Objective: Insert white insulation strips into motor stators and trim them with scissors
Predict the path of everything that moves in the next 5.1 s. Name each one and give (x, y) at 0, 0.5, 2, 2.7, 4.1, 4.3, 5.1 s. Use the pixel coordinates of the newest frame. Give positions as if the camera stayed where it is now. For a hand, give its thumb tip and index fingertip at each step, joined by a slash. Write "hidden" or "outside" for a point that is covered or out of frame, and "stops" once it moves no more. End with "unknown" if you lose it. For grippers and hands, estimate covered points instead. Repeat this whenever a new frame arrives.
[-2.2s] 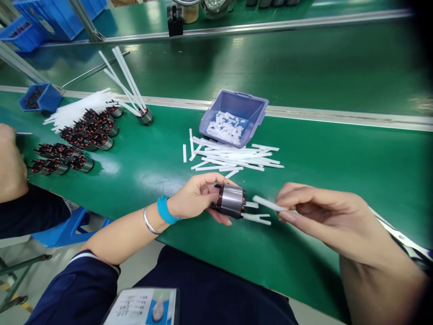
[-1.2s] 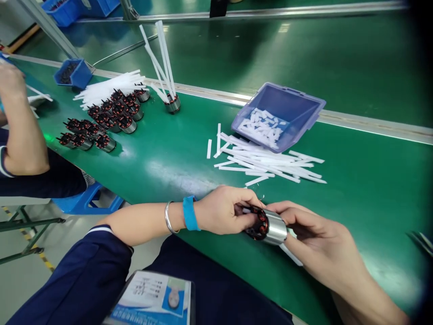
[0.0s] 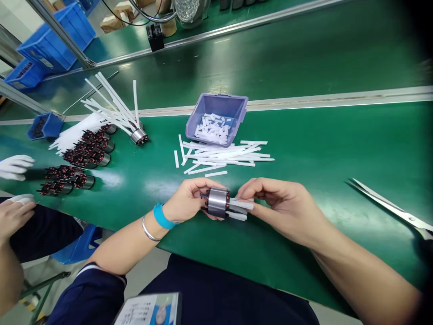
steel motor stator with copper windings: (216, 202) (243, 202) (207, 192) (235, 199) (225, 197) (219, 203) hidden
white insulation strip: (242, 203) (249, 208) hidden hidden hidden hidden hidden
left hand: (221, 209)/(224, 191) (221, 204)/(229, 192) (217, 196)/(215, 187) (221, 206)/(229, 189) (217, 209)/(217, 194) (218, 209)/(223, 200) (91, 193)/(80, 183)
right hand: (236, 202)/(241, 204) (233, 206)/(238, 200) (241, 195)/(242, 196) (224, 203)/(234, 200) (239, 211)/(234, 197) (212, 223)/(212, 189) (220, 196)/(215, 183)

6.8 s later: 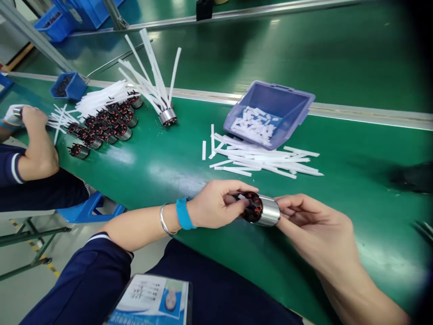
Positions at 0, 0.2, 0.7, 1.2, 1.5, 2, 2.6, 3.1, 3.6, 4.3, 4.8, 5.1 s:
steel motor stator with copper windings: (262, 209) (254, 211) (252, 224) (241, 194) (256, 207) (280, 213) (258, 215) (251, 217) (262, 233) (257, 230) (269, 213) (268, 217)
white insulation strip: (242, 198) (236, 201) (247, 197) (263, 191) (265, 202) hidden hidden hidden hidden hidden hidden hidden
white insulation strip: hidden hidden hidden hidden (262, 176) (286, 215) hidden hidden (284, 221) (277, 237) hidden hidden
white insulation strip: hidden hidden hidden hidden hidden hidden hidden hidden hidden (251, 177) (283, 217) hidden
left hand: (249, 206)/(259, 195) (249, 211)/(252, 202) (241, 217)/(251, 209) (242, 196)/(249, 186) (246, 203)/(254, 192) (250, 210)/(265, 196) (247, 211)/(249, 208) (240, 213)/(252, 211) (248, 233)/(266, 217) (257, 230)/(254, 213) (240, 211)/(265, 197) (251, 216)/(264, 200)
right hand: (258, 209)/(270, 206) (256, 213)/(260, 211) (257, 223)/(267, 229) (247, 180)/(244, 176) (264, 182)/(263, 189) (281, 212)/(281, 220) (254, 213)/(259, 213) (257, 213)/(269, 224) (262, 182)/(255, 185) (254, 176)/(256, 182) (277, 214)/(282, 224) (270, 213)/(276, 220)

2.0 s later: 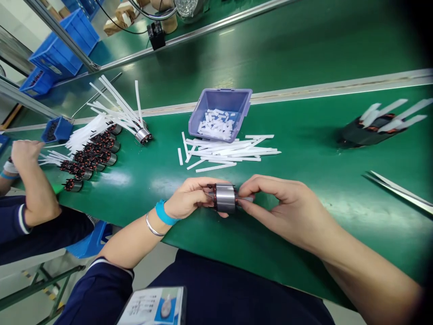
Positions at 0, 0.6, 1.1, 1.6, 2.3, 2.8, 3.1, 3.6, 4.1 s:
steel motor stator with copper windings: (225, 198) (233, 203) (231, 205) (234, 218) (221, 216) (226, 200) (233, 204) (233, 208) (232, 209)
white insulation strip: (245, 199) hidden hidden (246, 204) (243, 220) hidden hidden hidden hidden
white insulation strip: hidden hidden hidden hidden (223, 173) (243, 201) hidden hidden hidden
left hand: (218, 202)/(230, 186) (224, 204)/(226, 201) (217, 207)/(225, 203) (223, 223)/(235, 205) (225, 218)/(226, 204) (214, 205)/(234, 188) (225, 207)/(236, 190) (224, 206)/(232, 200) (219, 207)/(230, 201)
right hand: (241, 197)/(242, 204) (228, 204)/(233, 203) (227, 203)/(241, 210) (225, 175)/(225, 179) (225, 171)/(228, 176) (236, 200)/(246, 207) (240, 200)/(246, 206) (228, 203)/(233, 204) (228, 203)/(239, 210)

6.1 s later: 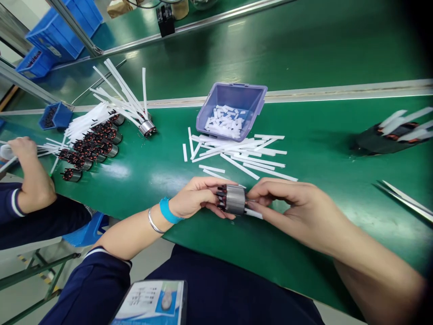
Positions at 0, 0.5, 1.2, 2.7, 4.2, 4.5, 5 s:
steel motor stator with copper windings: (233, 200) (231, 204) (228, 214) (220, 200) (234, 200) (231, 203) (227, 209)
white insulation strip: hidden hidden hidden (277, 152) (253, 197) (248, 199) (252, 206)
left hand: (222, 203)/(240, 187) (224, 207)/(226, 197) (237, 219)/(233, 209) (228, 207)/(228, 187) (231, 201)/(238, 189) (224, 207)/(222, 199) (225, 212)/(238, 206)
right hand: (251, 201)/(255, 209) (229, 205)/(239, 206) (260, 173)/(260, 175) (280, 157)/(283, 158) (237, 199)/(243, 197) (231, 204)/(238, 205) (256, 170)/(258, 170)

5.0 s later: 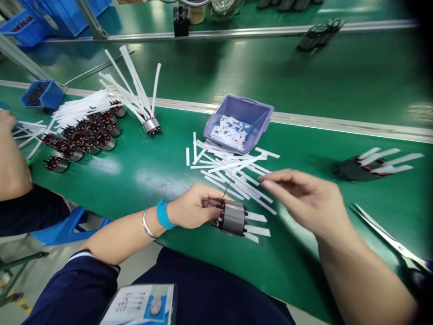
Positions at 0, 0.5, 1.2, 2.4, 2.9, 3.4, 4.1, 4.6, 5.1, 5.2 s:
steel motor stator with copper windings: (232, 218) (216, 206) (235, 203) (218, 205) (269, 190) (328, 173) stops
steel motor stator with copper windings: (106, 143) (106, 143) (106, 143) (106, 143) (106, 143) (101, 139) (212, 181) (230, 200) (238, 212) (238, 214)
white insulation strip: hidden (284, 157) (265, 207) (243, 212) hidden hidden hidden hidden hidden hidden
left hand: (230, 220)/(241, 216) (230, 209)/(239, 194) (239, 208)/(243, 190) (237, 218)/(238, 203) (229, 186)/(218, 175) (115, 147)/(104, 143) (217, 156)/(218, 163) (240, 196)/(233, 191) (230, 210)/(240, 201) (228, 209)/(236, 204)
right hand: (261, 183)/(262, 182) (281, 167)/(281, 167) (246, 203)/(253, 202) (224, 236)/(235, 186) unknown

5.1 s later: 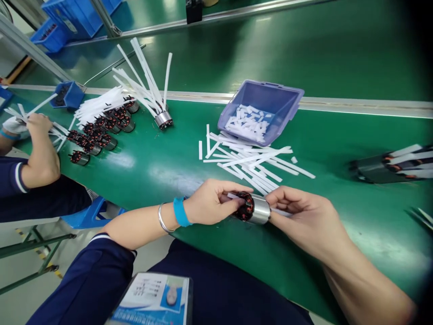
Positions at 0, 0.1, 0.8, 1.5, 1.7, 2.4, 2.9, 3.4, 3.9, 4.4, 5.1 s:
steel motor stator with copper windings: (254, 209) (254, 210) (246, 218) (244, 213) (245, 209) (253, 212) (250, 216) (239, 196) (248, 206) (251, 204) (245, 212)
white insulation strip: (279, 212) (276, 212) (283, 226) (291, 237) (285, 230) hidden hidden (271, 219) (286, 236) (277, 228) (278, 248)
white insulation strip: hidden hidden (255, 185) (286, 195) (302, 225) (282, 212) (280, 207) (278, 201) (284, 226) (283, 230) (281, 236)
white insulation strip: hidden hidden hidden hidden hidden hidden hidden (275, 193) (293, 208) (278, 207) (283, 218)
left hand: (245, 206)/(257, 197) (243, 205)/(253, 200) (244, 223)/(248, 208) (250, 221)/(251, 203) (244, 216)/(259, 200) (240, 212)/(257, 195) (241, 210)/(253, 206) (250, 204)/(241, 189) (248, 217)/(257, 196) (244, 201)/(252, 192) (244, 219)/(252, 206)
right hand: (249, 207)/(263, 207) (247, 210)/(258, 209) (255, 182)/(254, 183) (281, 199)/(285, 203) (292, 226)/(302, 241) (254, 210)/(264, 209) (245, 211)/(271, 225) (269, 192)/(270, 195) (273, 209)/(265, 209) (249, 204)/(260, 199) (267, 191)/(271, 189)

